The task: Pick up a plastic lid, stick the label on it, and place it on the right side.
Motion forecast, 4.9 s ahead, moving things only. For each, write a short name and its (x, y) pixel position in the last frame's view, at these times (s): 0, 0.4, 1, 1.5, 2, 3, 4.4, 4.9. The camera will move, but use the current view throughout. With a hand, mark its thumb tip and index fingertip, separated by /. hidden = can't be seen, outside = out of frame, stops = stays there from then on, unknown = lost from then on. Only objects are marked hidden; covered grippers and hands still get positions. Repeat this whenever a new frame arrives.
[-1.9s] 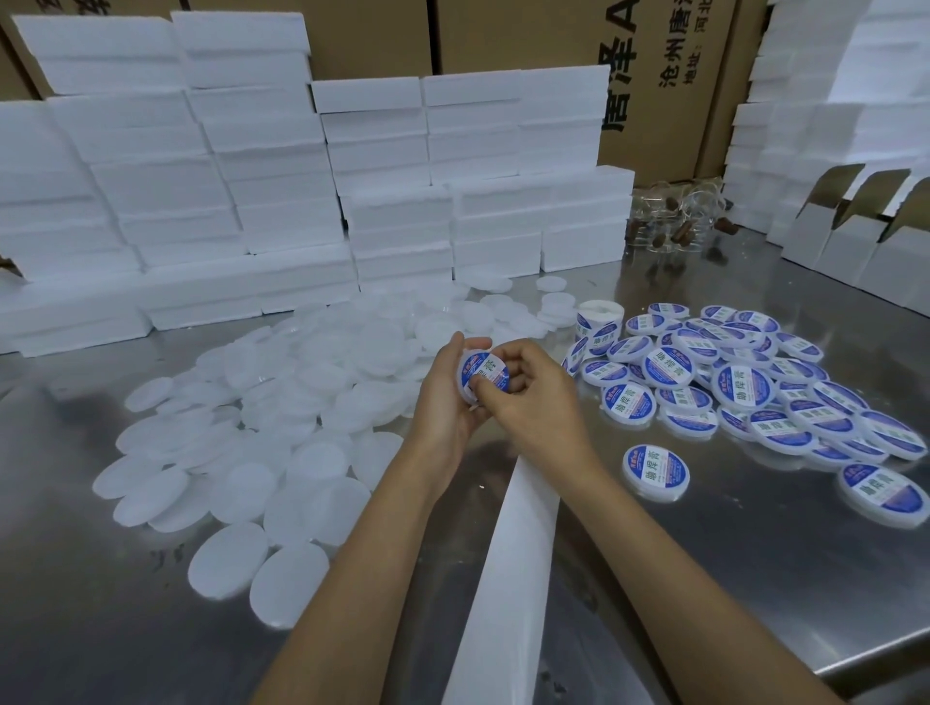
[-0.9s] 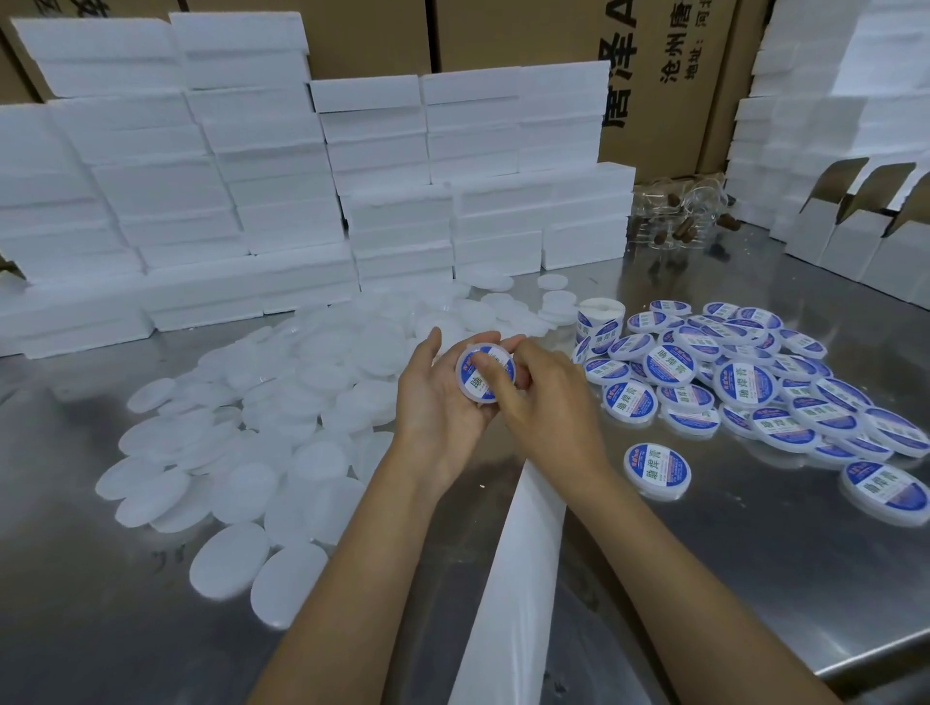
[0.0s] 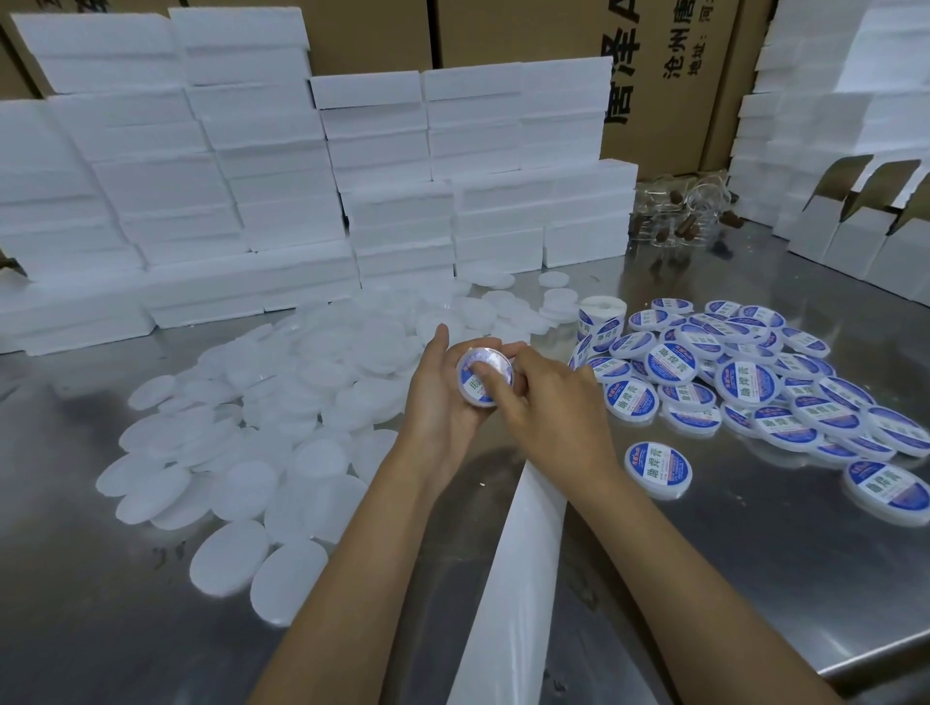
round plastic lid: (484, 375) (477, 377) (481, 376) (655, 307) (749, 334) stops
white backing strip of blue labels: (525, 538) (525, 538) (525, 538) (525, 538) (525, 538) (525, 538) (498, 533) (465, 541)
round blue label sticker: hidden hidden hidden hidden hidden hidden (515, 444) (497, 456)
left hand: (447, 330)/(502, 351) (436, 331)/(494, 352) (442, 334)/(495, 355) (472, 343)/(498, 346) (472, 348)/(497, 352) (413, 368)/(432, 360) (488, 370)/(488, 341) (483, 381)/(486, 356)
right hand: (484, 360)/(499, 368) (497, 364)/(495, 370) (492, 366)/(501, 377) (677, 308)/(661, 349) (723, 327)/(690, 339) (430, 341)/(448, 322) (512, 453)/(524, 421) (500, 451)/(506, 434)

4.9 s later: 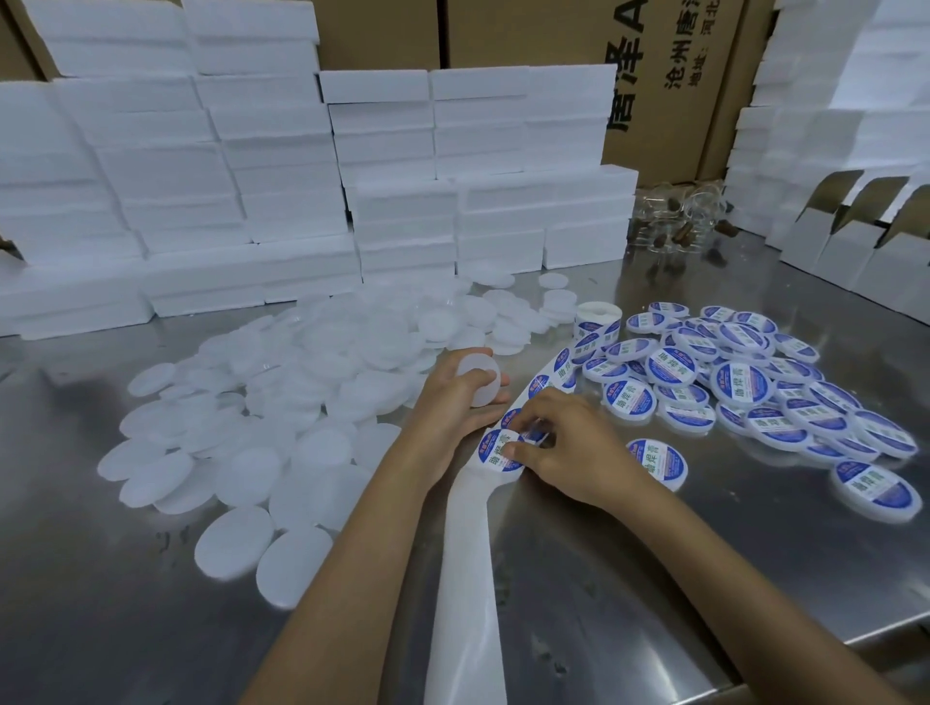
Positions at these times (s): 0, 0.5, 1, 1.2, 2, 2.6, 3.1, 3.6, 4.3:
round plastic lid: (478, 378) (485, 386) (476, 364) (489, 364) (500, 365) (492, 355) (508, 363) (513, 371) (504, 354)
white backing strip of blue labels: (466, 531) (489, 523) (545, 519) stops
round blue label sticker: (498, 449) (526, 418) (499, 359) (502, 361) (503, 363) (493, 354) (508, 363) (513, 371) (504, 354)
left hand: (486, 375)/(490, 352) (489, 357)/(502, 362) (472, 349)/(501, 349) (486, 345)/(506, 342) (490, 346)/(505, 339) (477, 339)/(501, 328) (498, 341)/(530, 341) (492, 328)/(537, 346) (490, 346)/(493, 337)
right hand: (501, 445)/(507, 428) (507, 428)/(511, 420) (492, 367)/(507, 348) (491, 371)/(511, 349) (487, 367)/(509, 347) (483, 362)/(535, 322) (528, 335)/(529, 377) (515, 343)/(529, 379) (502, 360)/(528, 378)

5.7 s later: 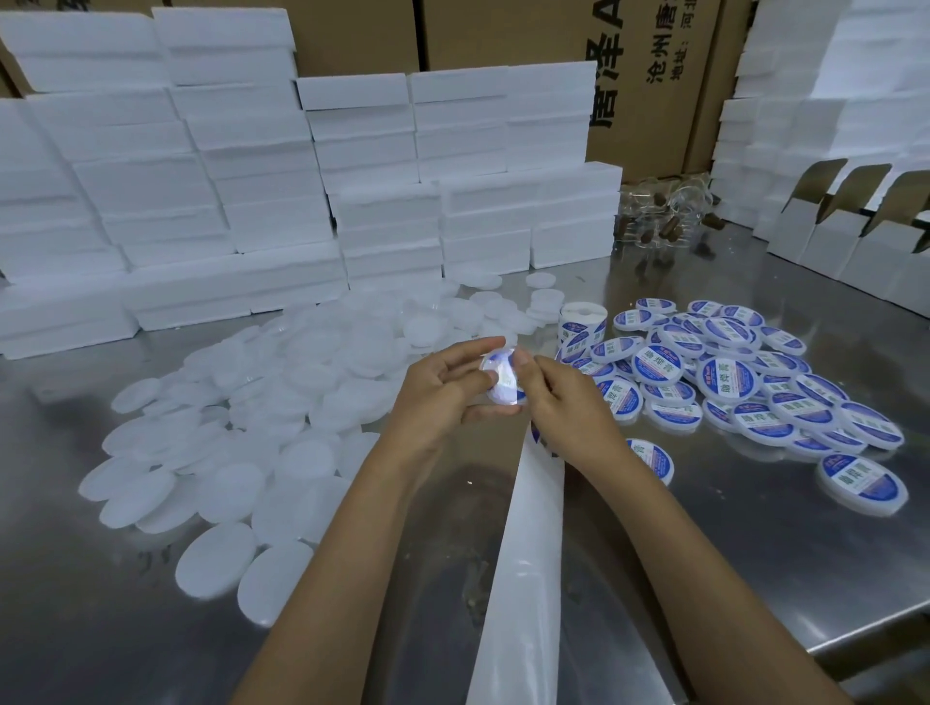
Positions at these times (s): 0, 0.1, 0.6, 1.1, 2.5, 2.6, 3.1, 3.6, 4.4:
round plastic lid: (503, 376) (501, 377) (668, 318) hidden (686, 340) stops
round plastic lid: hidden hidden hidden hidden (428, 328) (436, 325) (453, 364) (450, 379) (458, 391)
white backing strip of blue labels: (532, 526) (532, 526) (532, 526) (532, 526) (532, 526) (532, 526) (532, 526) (461, 531) (440, 534)
round blue label sticker: (503, 376) (501, 377) (668, 318) hidden (686, 340) stops
left hand: (492, 376)/(503, 346) (488, 372)/(492, 343) (476, 367)/(482, 355) (469, 378)/(478, 367) (415, 384)/(429, 373) (414, 369)/(422, 368) (444, 352)/(460, 326) (459, 388)/(464, 351) (467, 379)/(474, 356)
right hand: (516, 353)/(508, 387) (517, 362)/(514, 401) (669, 330)/(634, 336) (665, 332)/(640, 333) (431, 320)/(439, 337) (445, 309)/(441, 324) (536, 345)/(524, 347) (492, 435)/(502, 412) (496, 444)/(493, 435)

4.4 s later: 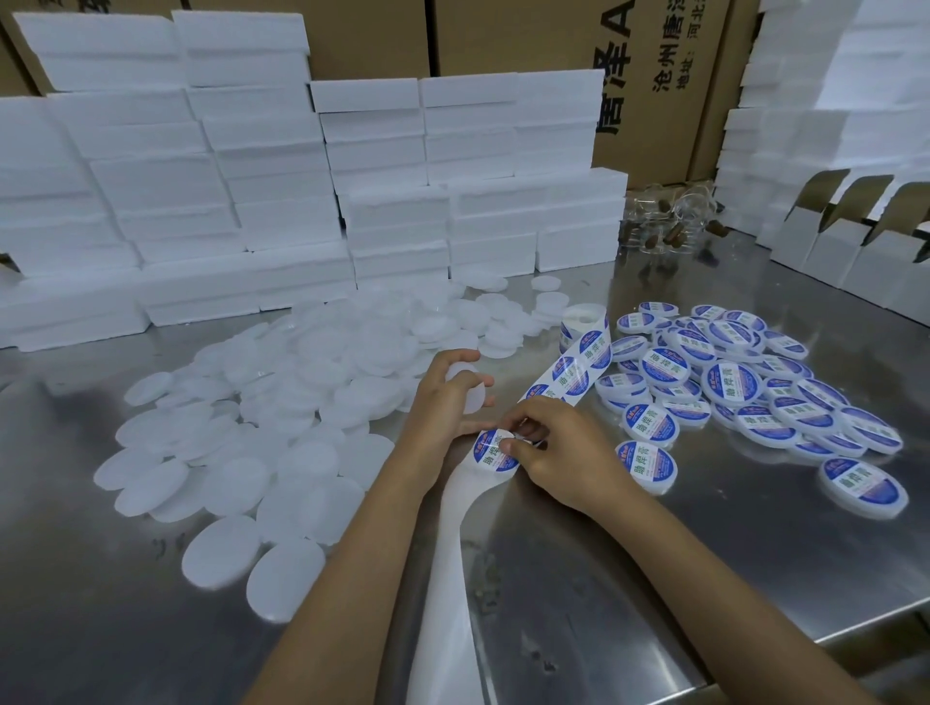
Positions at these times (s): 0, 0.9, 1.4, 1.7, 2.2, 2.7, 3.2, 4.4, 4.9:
round plastic lid: (465, 390) (455, 382) (461, 370) (467, 368) (471, 369) (476, 366) (477, 363) (481, 362) (483, 379)
white backing strip of blue labels: (452, 523) (544, 521) stops
round blue label sticker: (496, 449) (533, 373) (465, 367) (468, 367) (471, 368) (476, 366) (477, 363) (481, 362) (483, 378)
left hand: (474, 378)/(482, 355) (447, 361)/(465, 362) (414, 325)/(475, 342) (424, 326)/(477, 342) (443, 328)/(485, 343) (440, 327)/(487, 343) (447, 324)/(490, 337) (473, 339)/(463, 352) (465, 337)/(480, 355)
right hand: (502, 441)/(499, 432) (532, 377)/(546, 366) (464, 366)/(482, 350) (466, 370)/(483, 352) (468, 366)/(487, 351) (457, 364)/(497, 394) (474, 359)/(498, 397) (505, 350)/(508, 390) (499, 353)/(511, 397)

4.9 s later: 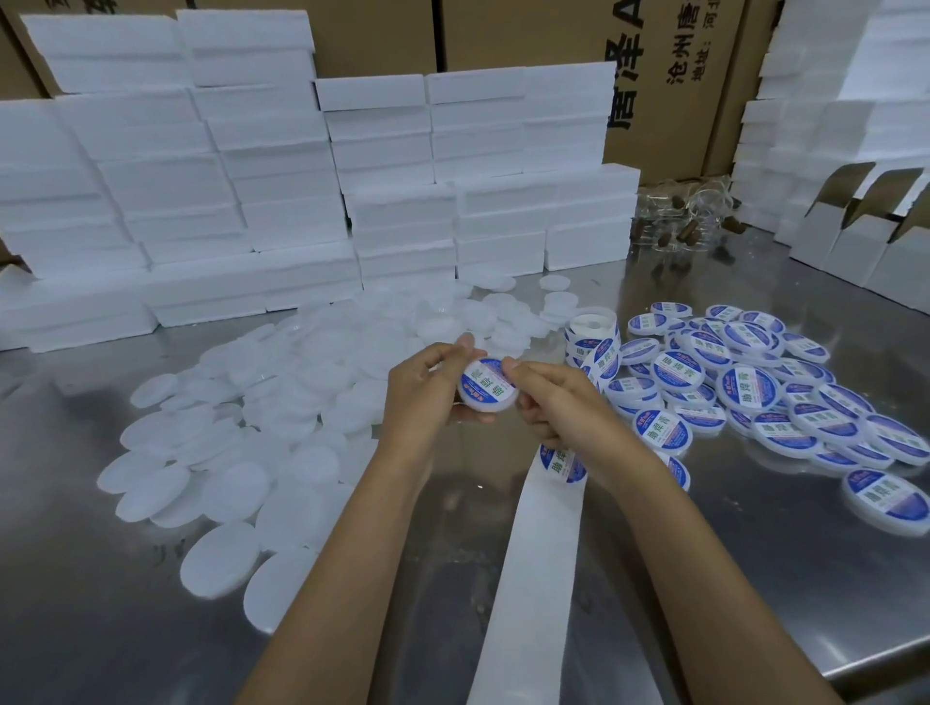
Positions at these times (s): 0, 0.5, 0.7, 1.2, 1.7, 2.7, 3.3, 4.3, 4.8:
round plastic lid: (487, 385) (763, 390) stops
round plastic lid: hidden hidden hidden hidden hidden (460, 378) (476, 365) (500, 402) (506, 394)
white backing strip of blue labels: (545, 535) (545, 535) (545, 535) (545, 535) (545, 535) (545, 535) (545, 535) (482, 539) (519, 540)
round blue label sticker: (487, 384) (763, 390) stops
round blue label sticker: (562, 461) (562, 461) (562, 461) (562, 461) (562, 461) (562, 461) (562, 461) (516, 463) (523, 461)
left hand: (470, 340)/(484, 359) (452, 358)/(489, 376) (453, 368)/(486, 385) (432, 380)/(446, 377) (428, 380)/(440, 373) (442, 389)/(442, 380) (471, 364)/(471, 355) (501, 407)/(517, 373) (494, 400)/(514, 365)
right hand: (504, 358)/(516, 404) (699, 341)/(670, 354) (676, 351)/(663, 355) (507, 345)/(506, 357) (465, 350)/(465, 340) (481, 374)/(475, 365) (497, 365)/(499, 351) (525, 453)/(527, 441) (532, 453)/(529, 442)

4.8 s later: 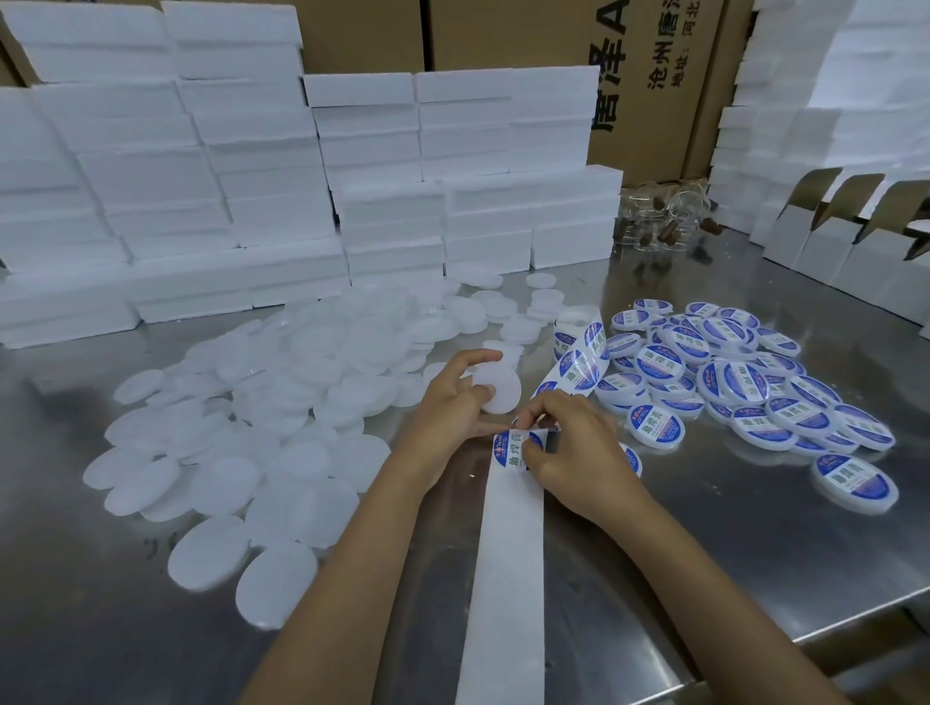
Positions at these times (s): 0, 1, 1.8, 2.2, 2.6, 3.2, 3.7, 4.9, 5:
round plastic lid: (496, 387) (487, 363) (492, 360) (500, 360) (507, 364) (496, 358) (501, 363) (694, 341) (694, 342)
white backing strip of blue labels: (511, 523) (547, 510) stops
round blue label sticker: (514, 448) (490, 360) (492, 359) (500, 359) (507, 363) (496, 357) (501, 362) (694, 341) (693, 342)
left hand: (484, 393)/(504, 358) (469, 354)/(481, 336) (471, 353)/(487, 332) (479, 354)/(494, 336) (483, 353)/(502, 340) (475, 348)/(486, 336) (481, 349)/(495, 338) (456, 360)/(467, 349) (441, 361)/(455, 350)
right hand: (522, 442)/(519, 432) (488, 370)/(508, 346) (488, 366)/(513, 341) (484, 353)/(518, 349) (489, 345)/(524, 353) (488, 362)/(510, 342) (499, 352)/(522, 346) (684, 355)/(727, 330) (681, 354)/(721, 329)

